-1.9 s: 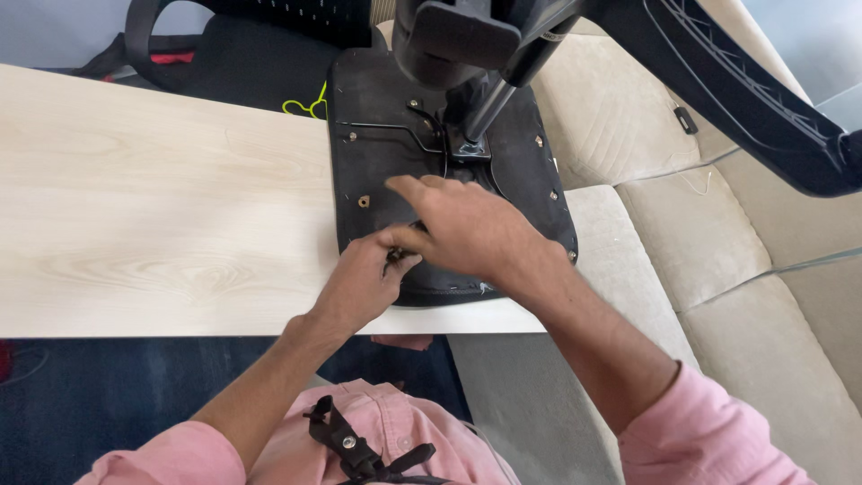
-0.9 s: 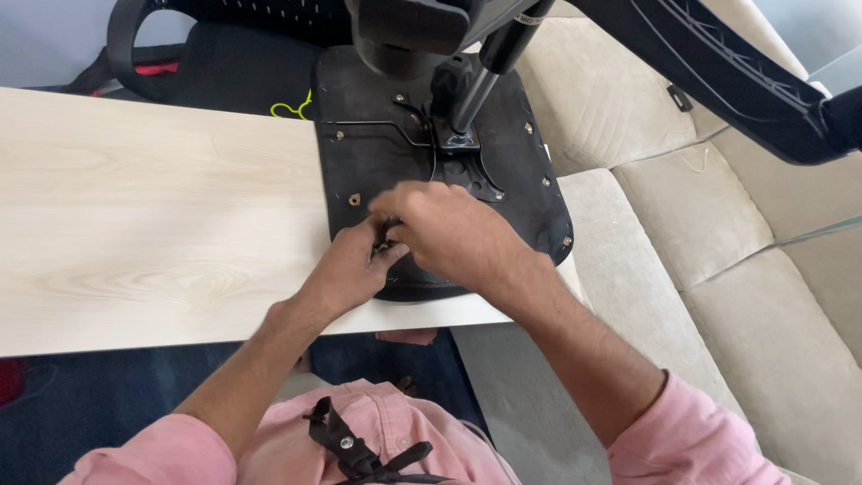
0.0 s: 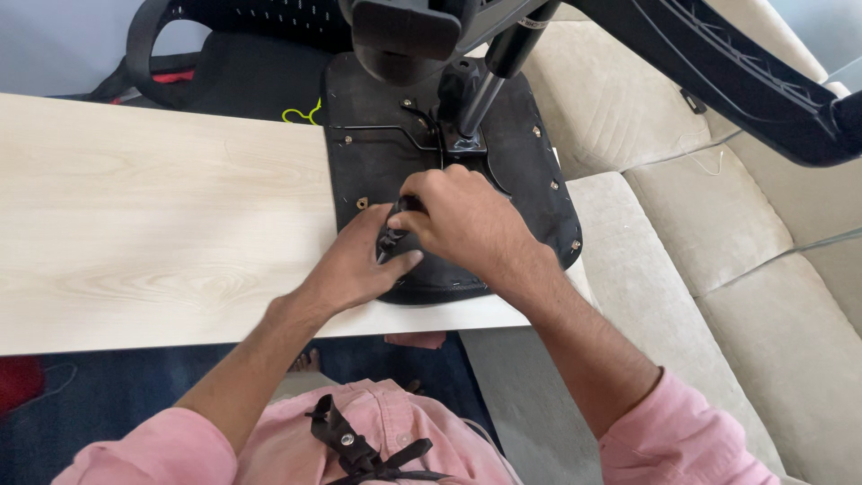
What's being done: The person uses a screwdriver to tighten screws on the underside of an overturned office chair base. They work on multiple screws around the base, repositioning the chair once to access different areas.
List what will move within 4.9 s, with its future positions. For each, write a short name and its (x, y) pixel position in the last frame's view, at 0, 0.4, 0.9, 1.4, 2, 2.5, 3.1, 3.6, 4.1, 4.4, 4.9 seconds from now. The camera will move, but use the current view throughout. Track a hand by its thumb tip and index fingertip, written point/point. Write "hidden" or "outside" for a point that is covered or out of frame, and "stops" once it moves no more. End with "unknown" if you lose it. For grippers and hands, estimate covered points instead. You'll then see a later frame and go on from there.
right hand: (392, 223)/(409, 208) (375, 231)/(376, 211) (414, 214)/(431, 205) (393, 215)/(431, 215) (395, 223)/(410, 192) (413, 224)/(404, 187) (396, 225)/(401, 204) (406, 219)/(427, 214) (407, 219)/(428, 209) (411, 211)/(426, 207) (397, 225)/(411, 189)

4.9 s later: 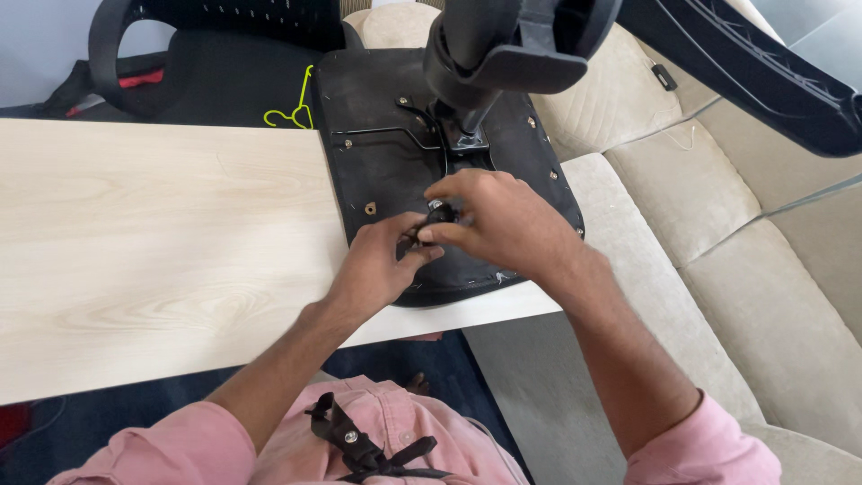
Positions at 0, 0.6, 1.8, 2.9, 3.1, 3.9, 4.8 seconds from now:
black-handled screwdriver: (427, 224) (430, 234) (430, 243) (420, 230) (428, 226) (416, 233) (426, 231)
left hand: (441, 255)/(434, 230) (444, 254)/(428, 217) (446, 255)/(433, 238) (432, 255)/(414, 236) (441, 251)/(422, 229) (431, 256)/(413, 247) (446, 252)/(427, 231)
right hand: (426, 233)/(435, 195) (437, 230)/(440, 204) (434, 228)/(446, 216) (426, 232)/(448, 212) (427, 228)/(434, 211) (423, 240)/(433, 221) (445, 242)/(412, 219)

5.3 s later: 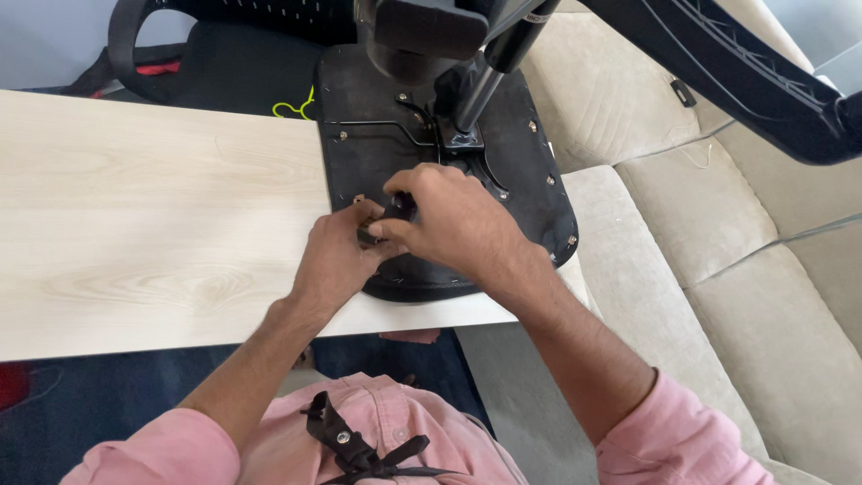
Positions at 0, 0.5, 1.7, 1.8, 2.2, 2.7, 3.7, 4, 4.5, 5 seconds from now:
left hand: (404, 248)/(386, 228) (404, 253)/(387, 230) (407, 249)/(391, 231) (406, 248)/(398, 227) (403, 245)/(391, 218) (411, 248)/(402, 213) (417, 247)/(400, 215) (415, 250)/(402, 210) (414, 249)/(401, 220) (415, 246)/(406, 227)
right hand: (383, 230)/(399, 194) (405, 229)/(402, 213) (409, 233)/(384, 213) (413, 226)/(384, 207) (383, 212)/(378, 185) (410, 217)/(406, 188) (407, 205)/(430, 201) (402, 215)/(417, 200) (403, 214)/(433, 209) (393, 215)/(411, 209)

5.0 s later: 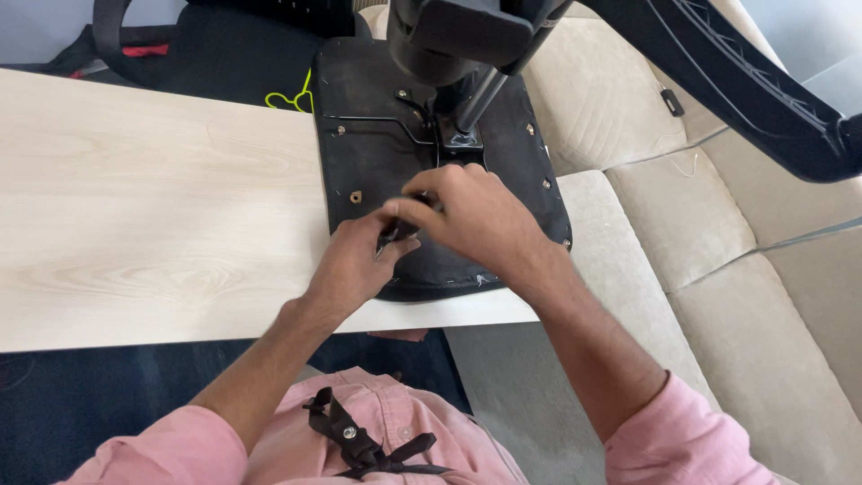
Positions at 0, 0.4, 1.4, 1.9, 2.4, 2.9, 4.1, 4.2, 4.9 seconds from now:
left hand: (416, 245)/(406, 226) (415, 252)/(401, 227) (411, 249)/(403, 233) (404, 245)/(405, 231) (376, 267)/(374, 258) (378, 266)/(379, 261) (385, 264)/(379, 264) stops
right hand: (397, 213)/(414, 208) (403, 223)/(428, 209) (405, 226)/(395, 198) (414, 233)/(403, 200) (406, 220)/(431, 209) (394, 202)/(435, 232) (414, 218)/(396, 200) (409, 210)/(416, 197) (413, 228)/(415, 209)

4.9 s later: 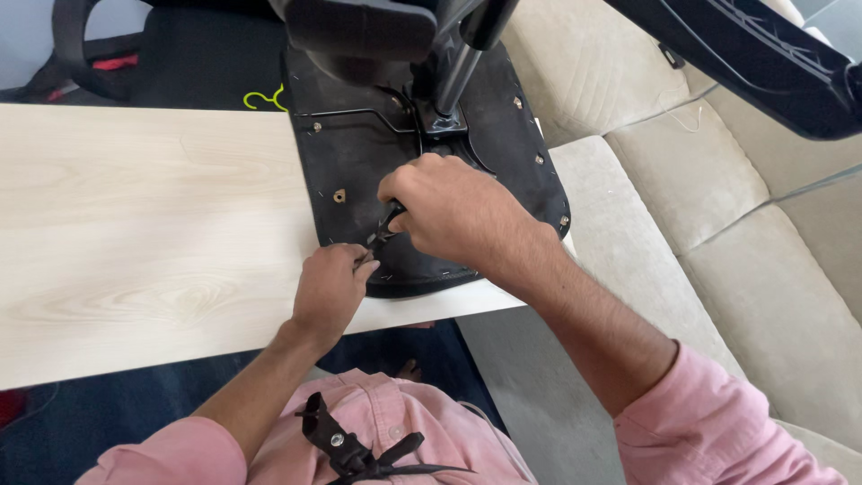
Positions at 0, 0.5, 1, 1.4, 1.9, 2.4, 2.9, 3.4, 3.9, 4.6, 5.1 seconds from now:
left hand: (377, 262)/(370, 264) (374, 261)/(370, 270) (376, 260)/(371, 264) (384, 256)/(370, 270) (379, 252)/(375, 265) (373, 262)/(364, 276) (370, 260)/(365, 268) (375, 259)/(365, 274) (379, 258)/(369, 271) (379, 256)/(371, 270) (396, 249)/(374, 234)
right hand: (398, 227)/(400, 206) (361, 210)/(403, 217) (398, 228)/(403, 203) (360, 199)/(424, 219) (407, 231)/(379, 213) (386, 201)/(439, 237) (395, 234)/(378, 190) (405, 232)/(440, 223) (360, 216)/(429, 242) (385, 229)/(396, 206) (377, 190)/(424, 204)

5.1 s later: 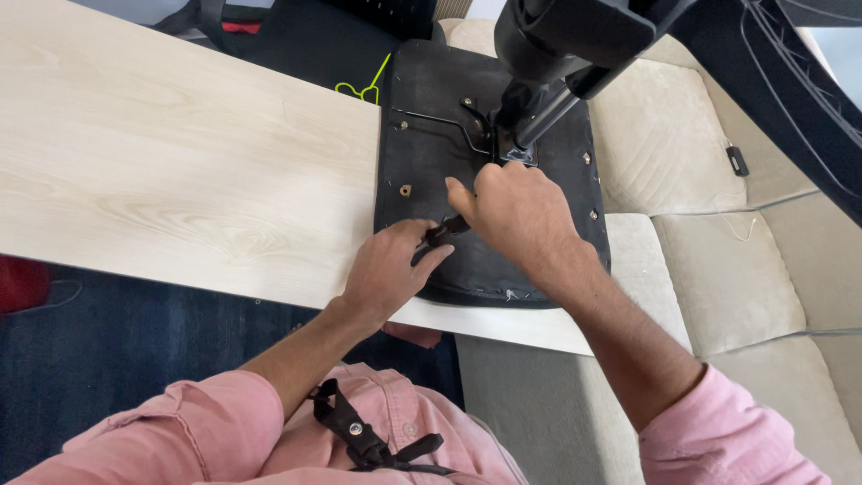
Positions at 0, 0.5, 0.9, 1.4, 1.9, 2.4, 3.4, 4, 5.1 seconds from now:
left hand: (449, 250)/(429, 231) (455, 247)/(443, 237) (442, 242)/(440, 225) (443, 245)/(439, 231) (444, 245)/(437, 218) (450, 252)/(430, 224) (446, 250)/(437, 226) (448, 249)/(446, 218) (446, 251)/(439, 222)
right hand: (451, 190)/(488, 215) (439, 225)/(458, 229) (459, 232)/(441, 216) (442, 214)/(467, 218) (465, 227)/(461, 201) (452, 224)/(456, 206) (443, 245)/(425, 209) (446, 226)/(457, 215) (439, 225)/(452, 203)

